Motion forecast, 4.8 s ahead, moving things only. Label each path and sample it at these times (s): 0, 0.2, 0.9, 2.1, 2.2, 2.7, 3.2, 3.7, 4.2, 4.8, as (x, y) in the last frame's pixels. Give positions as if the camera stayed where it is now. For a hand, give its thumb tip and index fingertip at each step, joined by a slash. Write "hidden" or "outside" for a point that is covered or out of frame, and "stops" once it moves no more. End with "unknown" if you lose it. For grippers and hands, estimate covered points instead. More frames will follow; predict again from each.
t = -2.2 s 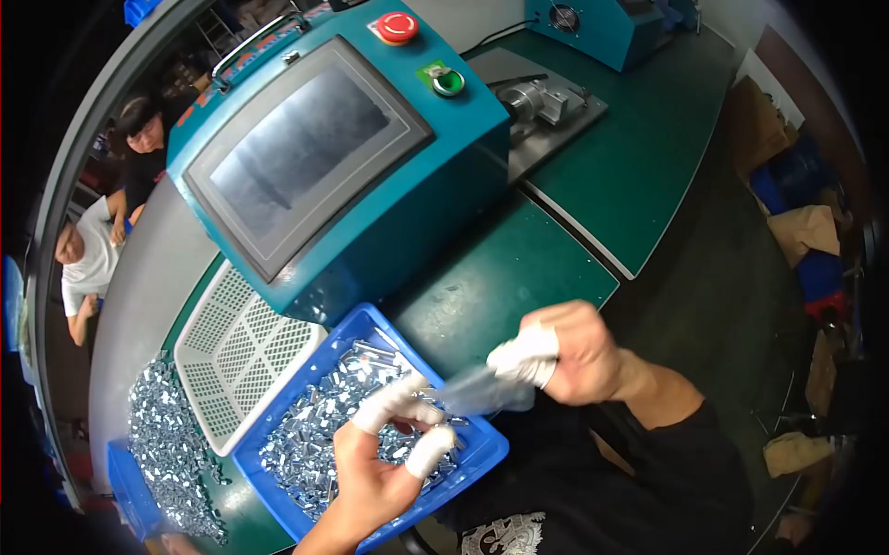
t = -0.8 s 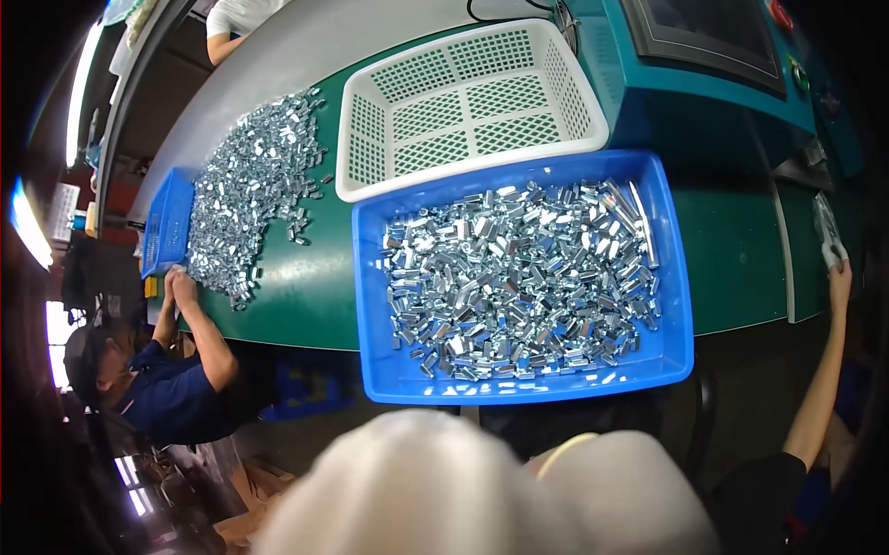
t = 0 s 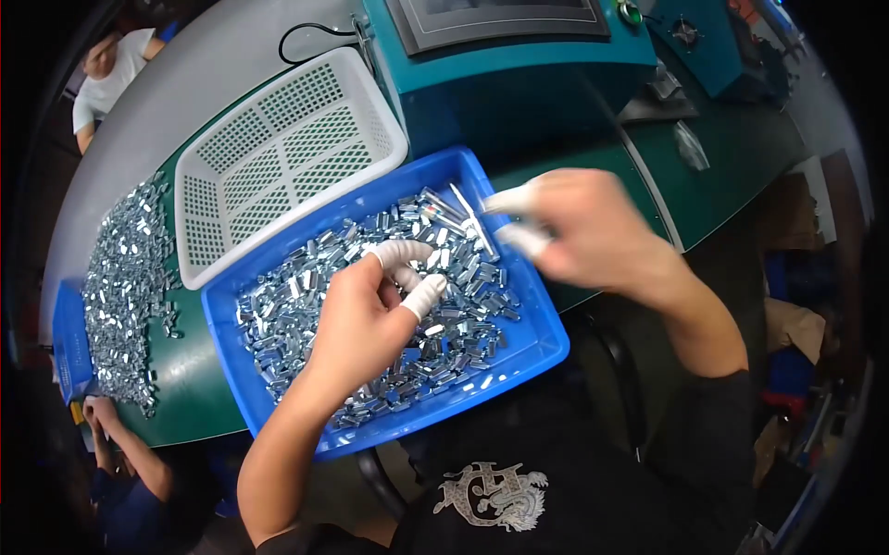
clear plastic tube: hidden hidden (466, 242) (445, 253) (446, 251) (498, 297) (501, 316) hidden hidden hidden
clear plastic tube with blue-striped label: (444, 219) (444, 219) (444, 219) (444, 219) (444, 219) (444, 219) (446, 209) (427, 276) stops
left hand: (436, 293)/(427, 265) (431, 279)/(424, 252) (438, 289)/(432, 253) (456, 311)/(440, 292) (456, 309)/(445, 292) (460, 309)/(444, 295) (416, 271)/(408, 260) (407, 272)/(414, 239) (397, 270)/(406, 241) (399, 273)/(405, 241)
right hand: (543, 215)/(536, 198) (510, 232)/(510, 227) (497, 236)/(502, 218) (475, 230)/(457, 220) (475, 227)/(458, 218) (532, 309)/(529, 297) (466, 233)/(480, 224) (446, 288)/(432, 295) (462, 298)/(429, 274) (469, 302)/(439, 264)

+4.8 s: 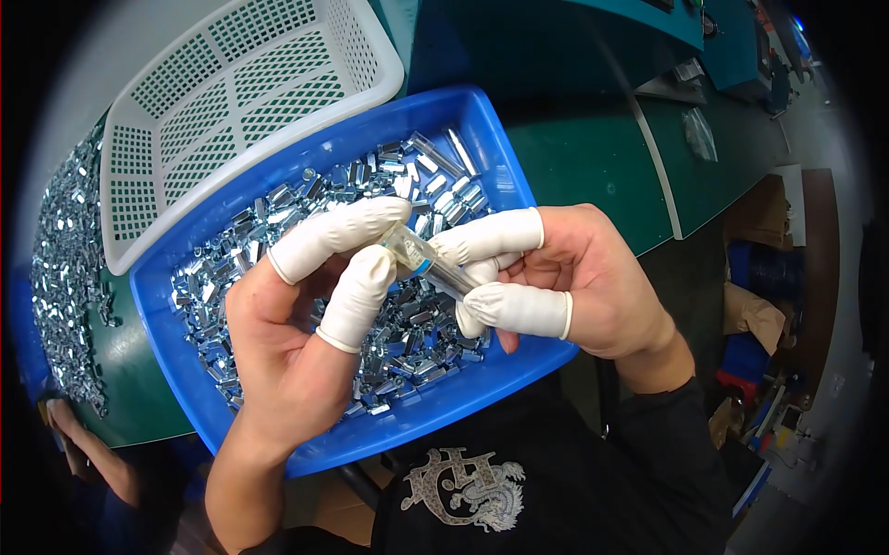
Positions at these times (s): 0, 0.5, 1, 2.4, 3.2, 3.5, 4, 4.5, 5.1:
clear plastic tube with blue-striped label: (428, 264) (431, 264) (431, 275) (390, 316) (471, 305) (456, 321) (461, 333) (528, 326) hidden
steel gauge pin: (447, 279) (448, 280) (446, 292) hidden (581, 291) (572, 304) (620, 302) (654, 301) hidden
left hand: (382, 266)/(390, 217) (387, 266)/(395, 217) (393, 269)/(395, 216) (388, 347)/(372, 345) (444, 338)/(434, 279) (433, 351)/(407, 298) (463, 366)/(445, 337) (519, 356)/(502, 336) (479, 327)/(483, 293)
right hand: (481, 307)/(435, 248) (483, 306)/(435, 252) (472, 325)/(433, 257) (533, 241)/(483, 230) (517, 330)/(511, 280) (502, 341)/(495, 296) (492, 341)/(490, 320) (633, 216)/(600, 220) (416, 192)/(375, 205)

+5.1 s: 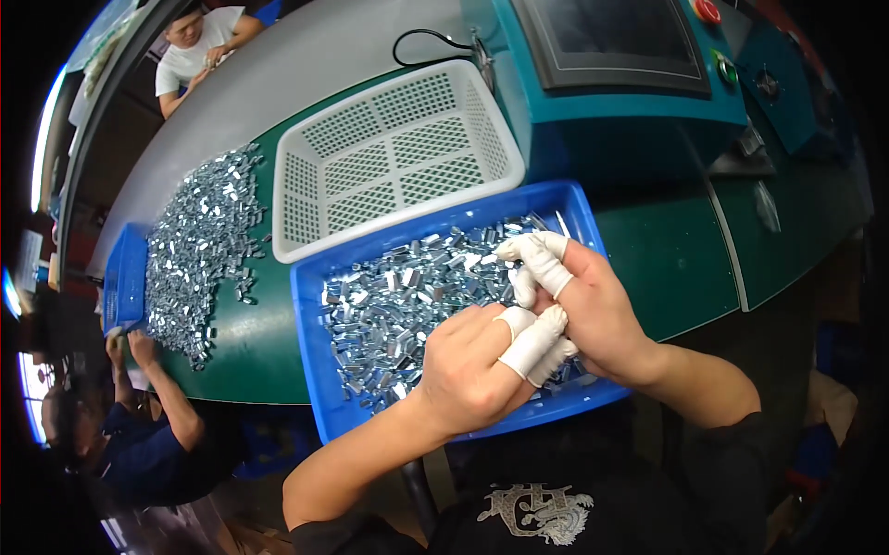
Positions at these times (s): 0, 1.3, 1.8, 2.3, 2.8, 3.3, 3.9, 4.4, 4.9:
steel gauge pin: hidden (450, 199) (436, 228) (456, 238) (444, 239) (466, 213) (460, 253) (464, 255) (467, 240)
silver hex coupling nut: hidden hidden hidden hidden hidden (441, 248) (442, 266) (451, 263) (459, 272)
left hand: (559, 346)/(561, 315) (441, 267)/(418, 229) (455, 289)/(430, 233) (449, 283)/(437, 257) (458, 285)/(448, 262) (444, 259)/(434, 246) (440, 279)/(434, 255) (445, 276)/(441, 254) (461, 282)/(449, 247)
right hand: (529, 250)/(503, 256) (475, 177)/(451, 212) (460, 199)/(446, 223) (465, 205)/(480, 245) (459, 222)/(471, 249) (484, 193)/(482, 220) (470, 236)/(482, 258) (468, 235)/(484, 276) (466, 242)/(481, 294)

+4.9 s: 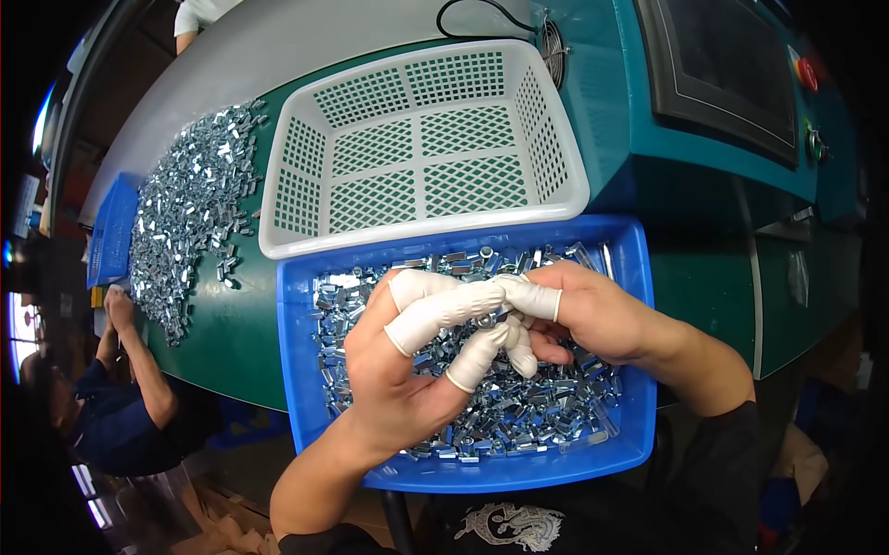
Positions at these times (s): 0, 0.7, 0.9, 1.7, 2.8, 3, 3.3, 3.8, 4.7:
steel gauge pin: (507, 277) (518, 251) (534, 342) (551, 396) (497, 334) (495, 330) (485, 326) (500, 278) (520, 354)
silver hex coupling nut: (490, 318) (417, 164) (449, 129) stops
left hand: (492, 332)/(488, 293) (419, 262)/(379, 186) (510, 353)/(508, 270) (519, 359)/(526, 306) (473, 324)/(476, 281) (465, 322)/(465, 283) (457, 329)/(459, 290) (452, 314)/(440, 275) (469, 323)/(460, 269)
right hand: (503, 278)/(509, 343) (541, 219)/(514, 276) (545, 270)/(520, 343) (543, 323)/(524, 385) (518, 288)/(470, 316) (517, 286)/(470, 314) (512, 288)/(473, 314) (533, 253)/(499, 280) (522, 323)/(462, 310)

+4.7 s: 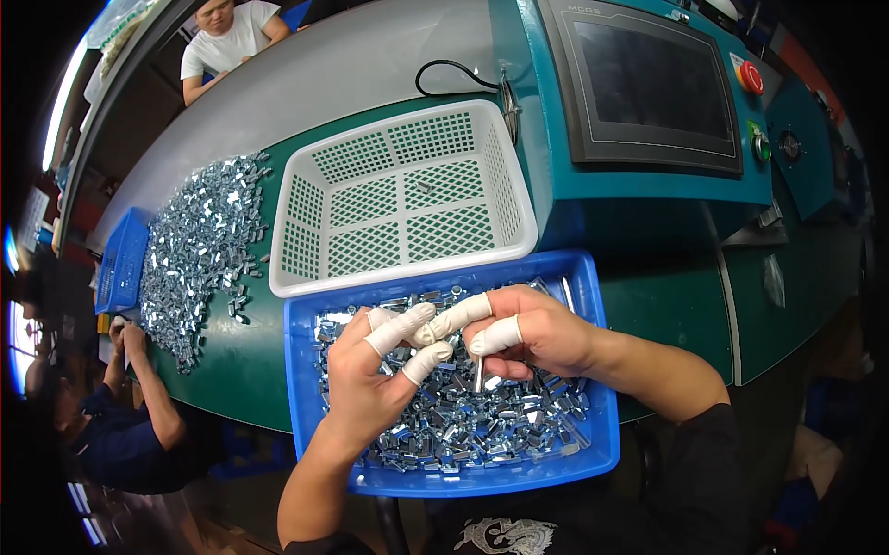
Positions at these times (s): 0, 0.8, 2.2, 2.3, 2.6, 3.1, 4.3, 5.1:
steel gauge pin: (479, 372) (471, 385) hidden hidden hidden (479, 254) (475, 305) (475, 321)
silver hex coupling nut: hidden hidden hidden hidden hidden hidden (444, 312) (445, 337)
left hand: (439, 349)/(428, 305) (450, 362)/(446, 323) outside outside outside (371, 247)/(364, 221) (436, 316)/(441, 293) (450, 344)/(443, 324)
right hand: (479, 346)/(432, 338) (461, 362)/(442, 359) (439, 338)/(426, 315) (437, 342)/(424, 316) (430, 371)/(416, 359) (502, 249)/(494, 282) (494, 296)/(503, 317) (492, 308)/(489, 324)

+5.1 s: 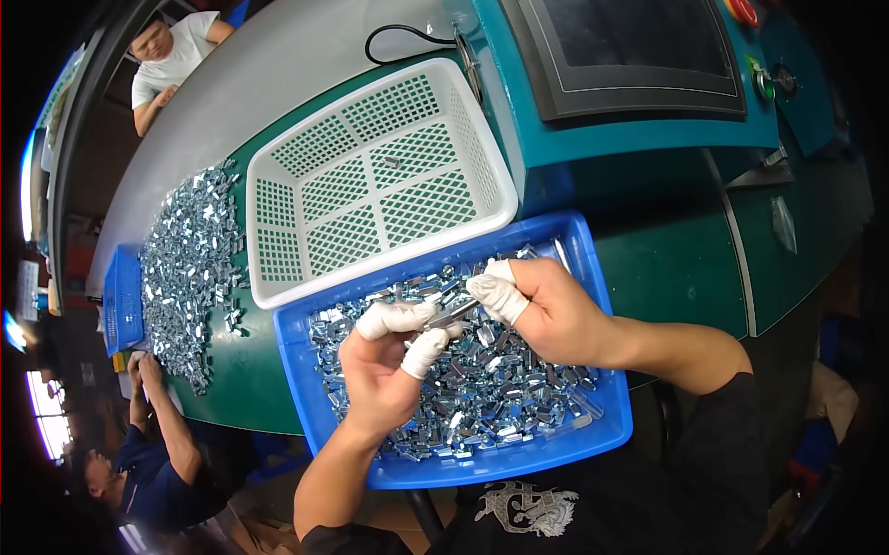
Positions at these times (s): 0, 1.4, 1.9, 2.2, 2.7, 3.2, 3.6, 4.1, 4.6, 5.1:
steel gauge pin: (463, 308) (477, 313) (479, 296) (481, 286) (483, 271) (480, 286) (484, 285) (488, 295) (495, 270) (502, 246)
silver hex coupling nut: (439, 321) hidden (484, 315) (479, 313) (357, 213) (379, 233) (379, 233) (379, 233) (379, 233) hidden
silver hex coupling nut: hidden hidden hidden hidden hidden hidden (456, 297) (473, 308) (474, 307) (368, 259)
left hand: (440, 336)/(428, 317) (458, 333)/(464, 325) (473, 332)/(462, 309) (474, 330)/(463, 299) (354, 260)/(333, 233) (422, 299)/(421, 282) (463, 313)/(459, 286) (478, 328)/(465, 299) (478, 331)/(457, 297) (375, 274)/(357, 253)
right hand: (478, 293)/(479, 308) (488, 290)/(498, 321) (478, 276)/(505, 334) (476, 280)/(491, 339) (501, 233)/(528, 293) (496, 250)/(515, 297) (499, 256)/(518, 297) (489, 271)/(512, 314) (493, 258)/(513, 320) (521, 213)/(539, 275)

